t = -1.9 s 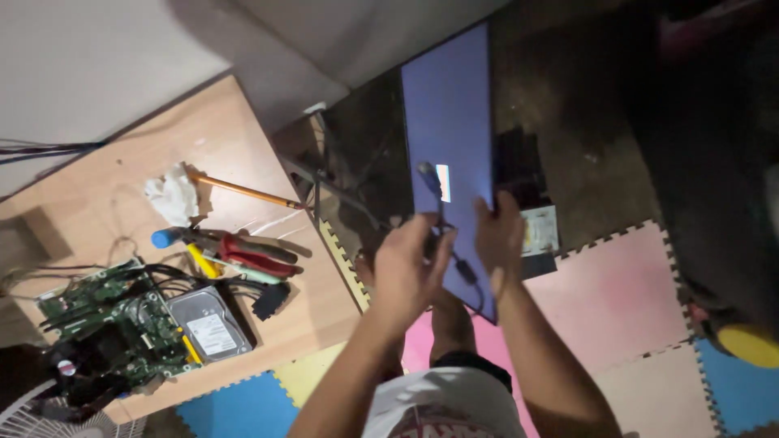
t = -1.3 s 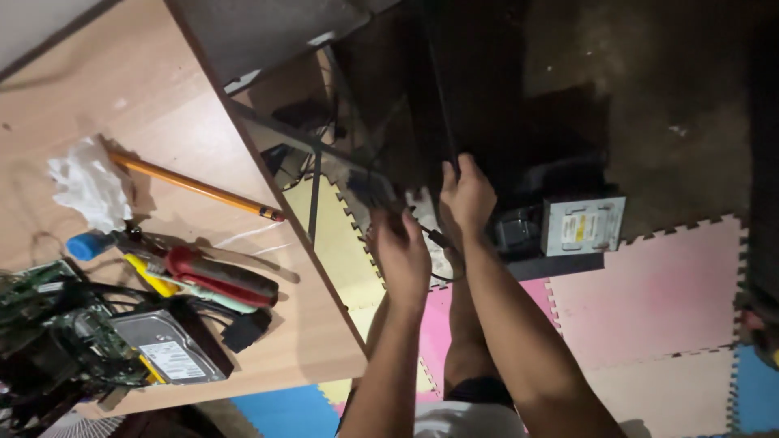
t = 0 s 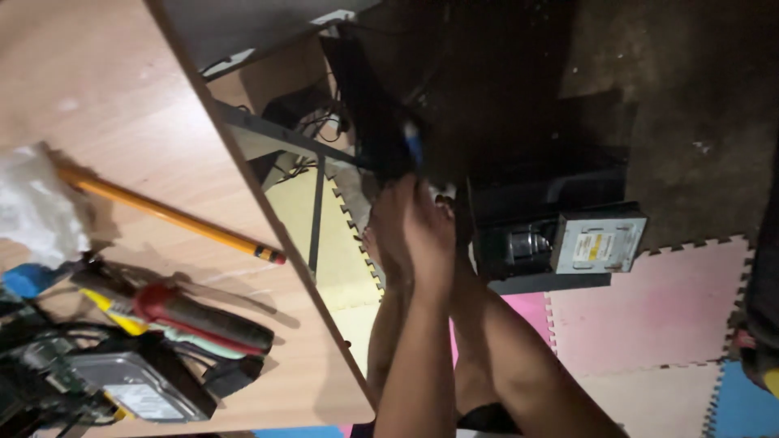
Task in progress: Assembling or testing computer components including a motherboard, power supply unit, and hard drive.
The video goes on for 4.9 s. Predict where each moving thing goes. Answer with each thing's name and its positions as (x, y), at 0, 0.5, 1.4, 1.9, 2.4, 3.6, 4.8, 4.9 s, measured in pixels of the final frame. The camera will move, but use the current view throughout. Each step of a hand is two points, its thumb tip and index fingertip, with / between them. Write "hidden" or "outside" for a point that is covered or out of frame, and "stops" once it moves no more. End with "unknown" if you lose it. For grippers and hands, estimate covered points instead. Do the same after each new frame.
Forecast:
flat-screen monitor: (375, 128) (385, 156) (401, 165) (429, 74) outside stops
small black mini PC: hidden hidden hidden hidden hidden (258, 144) (276, 125) (275, 125)
left hand: (433, 185)/(418, 174) (408, 103)/(384, 109) (409, 336)/(415, 318) (396, 356)/(392, 335) (345, 291)/(341, 279) (303, 200)/(299, 188) (309, 185)/(307, 176) (309, 184)/(307, 175)
right hand: (409, 194)/(412, 193) (440, 207)/(435, 195) (447, 175)/(446, 141) (435, 344)/(433, 332) (368, 272)/(366, 265) (255, 144)/(233, 125) (244, 113)/(239, 100) (242, 111)/(237, 100)

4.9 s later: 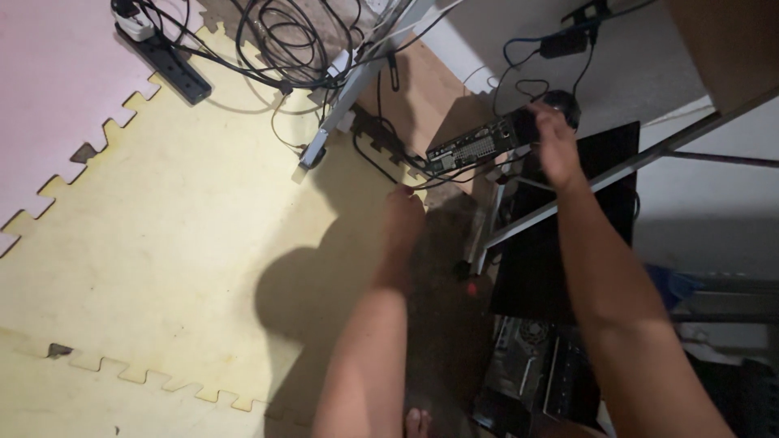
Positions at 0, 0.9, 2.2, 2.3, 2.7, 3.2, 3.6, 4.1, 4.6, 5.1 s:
small black mini PC: (483, 144) (479, 145) (505, 160) (498, 159) (499, 138) (512, 133) hidden hidden hidden hidden
left hand: (414, 197)/(412, 191) (412, 193)/(410, 188) (440, 230)/(435, 216) (437, 237)/(430, 225) (431, 241)/(423, 228) (414, 254)/(393, 211) (377, 337)/(354, 311) unknown
right hand: (543, 116)/(530, 108) (520, 168)/(528, 138) (509, 177)/(528, 120) (505, 166)/(526, 114) (499, 136)/(533, 88) (396, 247)/(405, 219) (452, 309)/(461, 279) outside unknown

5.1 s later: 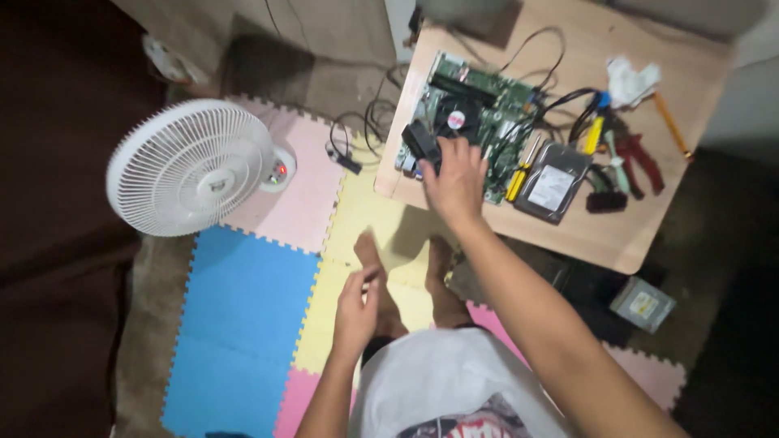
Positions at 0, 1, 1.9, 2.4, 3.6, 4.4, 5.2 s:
black case fan: (422, 142) (448, 221) (465, 234) (499, 273) (561, 224) (551, 212) (553, 197)
left hand: (374, 282)/(377, 268) (437, 241)/(435, 227) (454, 248)/(451, 229) (447, 230)/(446, 219) (469, 185)/(464, 174) (527, 204)/(532, 189) (543, 213)/(540, 181)
right hand: (422, 164)/(440, 138) (468, 237)/(475, 213) (505, 237)/(505, 219) (520, 252)/(508, 248) (599, 197)/(590, 192) (539, 225)/(589, 181) (561, 223)/(591, 188)

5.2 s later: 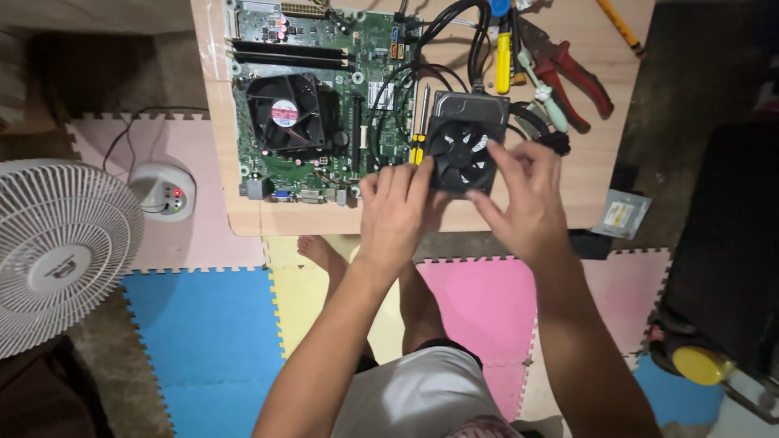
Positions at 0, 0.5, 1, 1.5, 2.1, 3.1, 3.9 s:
black case fan: (464, 156) (459, 154) (444, 136) stops
left hand: (445, 196)/(426, 158) (442, 194)/(428, 157) (435, 208)/(424, 169) (306, 391)/(303, 371) outside/(54, 428) (185, 334)/(180, 321) (46, 190)/(55, 172)
right hand: (470, 203)/(493, 152) (495, 191)/(500, 137) (494, 268)/(477, 260) (546, 335)/(530, 314) (401, 381)/(387, 358) (437, 202)/(424, 185) (328, 280)/(320, 256)

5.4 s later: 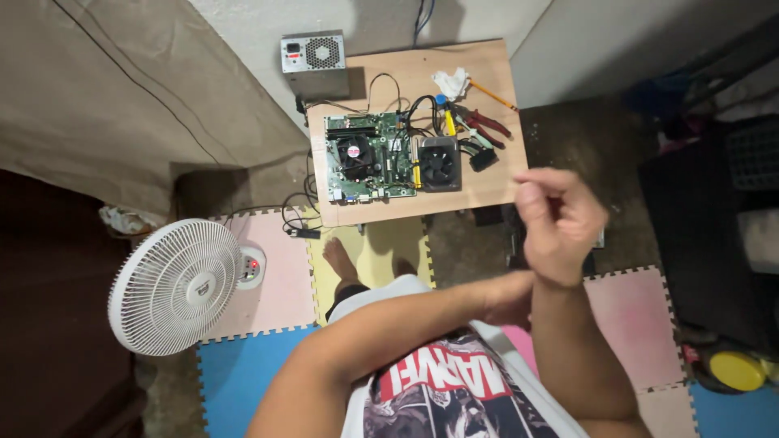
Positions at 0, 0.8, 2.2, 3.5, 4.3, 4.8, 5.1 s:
silver power supply unit: (314, 63) (314, 63) (293, 73) (311, 58) (313, 59) (316, 64) (314, 66)
left hand: (563, 274)/(578, 306) (521, 256)/(552, 279) (271, 135)/(273, 134) (291, 69)/(274, 20) (299, 67)/(269, 15) (292, 70)/(264, 22) (292, 76)/(263, 23)
right hand: (520, 187)/(517, 187) (431, 180)/(429, 173) (296, 79)/(278, 32) (307, 65)/(297, 17) (338, 126)/(342, 114) (311, 75)/(321, 37) (313, 99)/(324, 57)

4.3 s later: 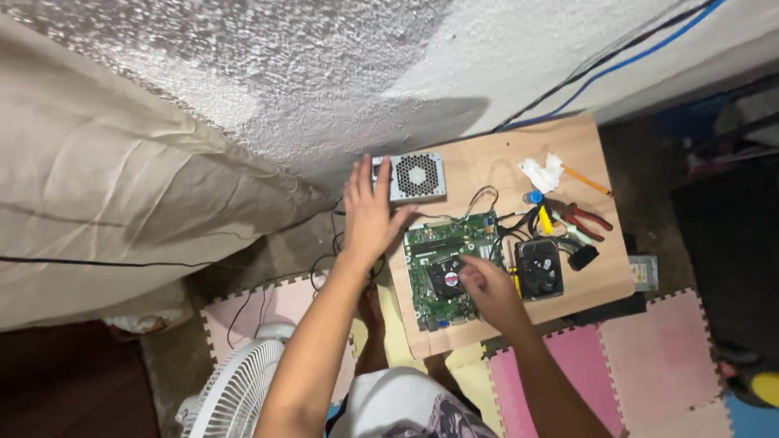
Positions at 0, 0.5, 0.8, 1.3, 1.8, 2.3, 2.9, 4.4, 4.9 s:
black case fan: (539, 268) (539, 268) (539, 268) (539, 268) (539, 268) (539, 268) (548, 281) (536, 287) (536, 287)
left hand: (413, 210)/(383, 157) (400, 209)/(370, 160) (399, 214)/(371, 163) (393, 229)/(371, 182) (439, 378)/(426, 357) (464, 426)/(451, 412) (556, 329)/(554, 288) (464, 330)/(442, 284) (451, 325)/(438, 281)
right hand: (463, 278)/(462, 259) (427, 218)/(446, 179) (424, 240)/(440, 192) (494, 347)/(495, 321) (613, 322)/(607, 304) (638, 372)/(631, 362) (592, 332)/(587, 320) (516, 338)/(504, 323) (473, 321)/(464, 295)

